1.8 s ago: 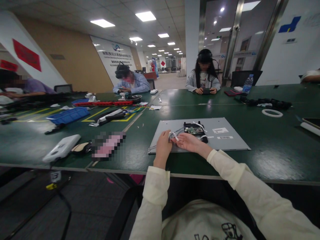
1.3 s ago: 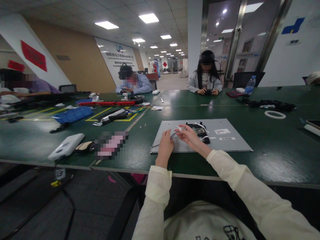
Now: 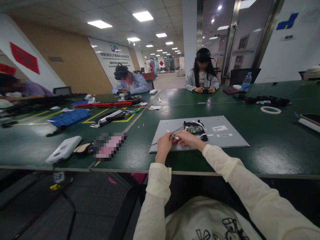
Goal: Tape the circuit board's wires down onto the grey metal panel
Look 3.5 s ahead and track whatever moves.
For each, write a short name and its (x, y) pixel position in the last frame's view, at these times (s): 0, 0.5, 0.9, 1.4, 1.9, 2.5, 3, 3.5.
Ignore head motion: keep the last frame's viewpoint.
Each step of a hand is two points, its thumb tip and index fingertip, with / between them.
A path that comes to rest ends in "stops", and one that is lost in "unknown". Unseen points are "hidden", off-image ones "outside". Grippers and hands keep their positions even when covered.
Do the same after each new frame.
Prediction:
grey metal panel: (199, 133) (199, 133) (199, 133) (199, 134) (206, 130) (244, 129) (253, 128) (262, 128)
strip of white tape: (175, 136) (174, 137) (173, 136) (172, 136) (216, 115) stops
left hand: (171, 137)/(174, 134) (172, 137)/(174, 134) (174, 137)/(172, 132) (177, 136)/(169, 127) (169, 131)/(165, 126) (171, 135)/(167, 129) (173, 136)/(171, 130) (174, 137)/(171, 129)
right hand: (174, 136)/(173, 138) (175, 139)/(175, 139) (179, 141)/(180, 144) (182, 154)/(174, 148) (183, 137)/(179, 134) (211, 122)/(212, 118) (227, 128)/(222, 124) (231, 123)/(227, 121)

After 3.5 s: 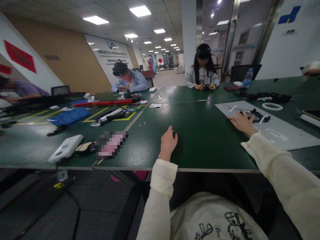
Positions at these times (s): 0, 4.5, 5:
circuit board with black bracket and wires: (256, 116) hidden (260, 107)

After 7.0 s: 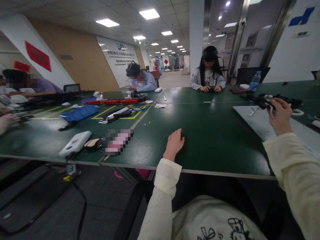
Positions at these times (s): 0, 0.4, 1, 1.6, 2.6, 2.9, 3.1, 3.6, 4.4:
circuit board with black bracket and wires: (266, 101) (263, 102) (243, 93) (210, 130) (211, 129) (211, 129) (210, 127) (212, 129) (216, 127)
strip of white tape: (254, 111) (254, 111) (212, 122) (176, 132) (177, 130) (178, 130) (182, 132) (185, 141) (159, 141)
left hand: (183, 137)/(182, 130) (184, 137)/(183, 129) (184, 136)/(183, 128) (172, 126)/(177, 130) (187, 133)/(184, 126) (188, 134)/(186, 126) (190, 138)/(189, 126) (195, 144)/(190, 132) (169, 142)/(162, 133)

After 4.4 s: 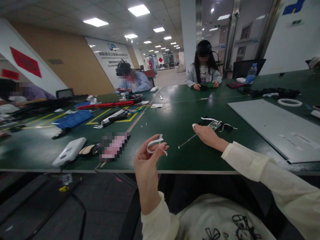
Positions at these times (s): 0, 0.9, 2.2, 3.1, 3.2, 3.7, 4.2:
strip of white tape: (155, 144) (176, 145) (161, 142) (154, 139) (144, 124) (136, 126) (148, 124)
left hand: (165, 145)/(158, 136) (178, 140)/(177, 141) (169, 139)/(164, 137) (162, 135)/(164, 146) (153, 125)/(154, 132) (140, 126)/(144, 132) (141, 126)/(141, 129)
right hand: (194, 130)/(195, 131) (193, 152)/(184, 135) (192, 139)/(190, 139) (192, 142)/(190, 142) (192, 142)/(190, 142) (193, 142)/(190, 143) (192, 143)/(187, 142)

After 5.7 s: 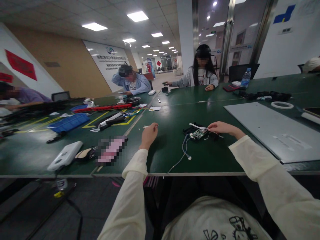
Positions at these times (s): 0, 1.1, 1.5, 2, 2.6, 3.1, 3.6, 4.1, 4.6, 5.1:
grey metal panel: (267, 127) (267, 127) (267, 127) (267, 127) (267, 127) (267, 127) (268, 128) (254, 128) (222, 134) (208, 137)
circuit board with black bracket and wires: (199, 133) (198, 133) (198, 133) (197, 134) (197, 135) (197, 133) (196, 132) (195, 129) (192, 126) (192, 127)
left hand: (155, 127)/(158, 126) (191, 126)/(191, 121) (189, 128)/(187, 126) (187, 128)/(185, 130) (188, 128)/(186, 129) (190, 126)/(190, 131) (187, 126)/(188, 130) (186, 126)/(186, 129) (184, 121)/(185, 124) (185, 121)/(186, 124)
right hand: (209, 130)/(208, 130) (207, 127)/(206, 128) (207, 127)/(205, 127) (200, 132)/(199, 126) (200, 137)/(200, 123) (203, 132)/(201, 116) (233, 120)/(236, 119) (221, 125)/(222, 121) (199, 145)/(193, 138) (197, 161)/(186, 154)

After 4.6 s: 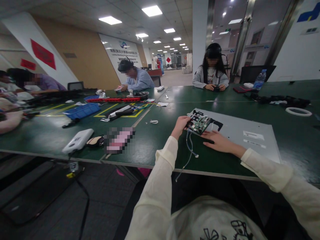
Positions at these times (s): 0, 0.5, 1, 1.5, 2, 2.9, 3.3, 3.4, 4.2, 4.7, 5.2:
grey metal panel: (231, 135) (216, 136) (216, 137) (214, 139) (213, 139) (205, 141) stops
circuit board with black bracket and wires: (198, 123) (199, 125) (199, 130) (202, 134) (204, 134) (206, 135) (209, 135) stops
left hand: (191, 118)/(192, 121) (192, 118)/(193, 121) (194, 120)/(194, 124) (201, 124)/(199, 128) (199, 124)/(198, 121) (203, 125)/(202, 124) (201, 125)/(198, 117) (201, 124)/(198, 115) (201, 127)/(207, 123) (204, 129)/(208, 128) (203, 130)/(208, 127)
right hand: (204, 144)/(199, 136) (202, 159)/(191, 151) (204, 166)/(191, 157) (206, 177)/(191, 166) (205, 176)/(192, 167) (216, 133)/(215, 135) (218, 126)/(216, 128) (219, 123)/(217, 125) (218, 128)/(218, 127) (219, 130)/(218, 129) (218, 131)/(217, 130)

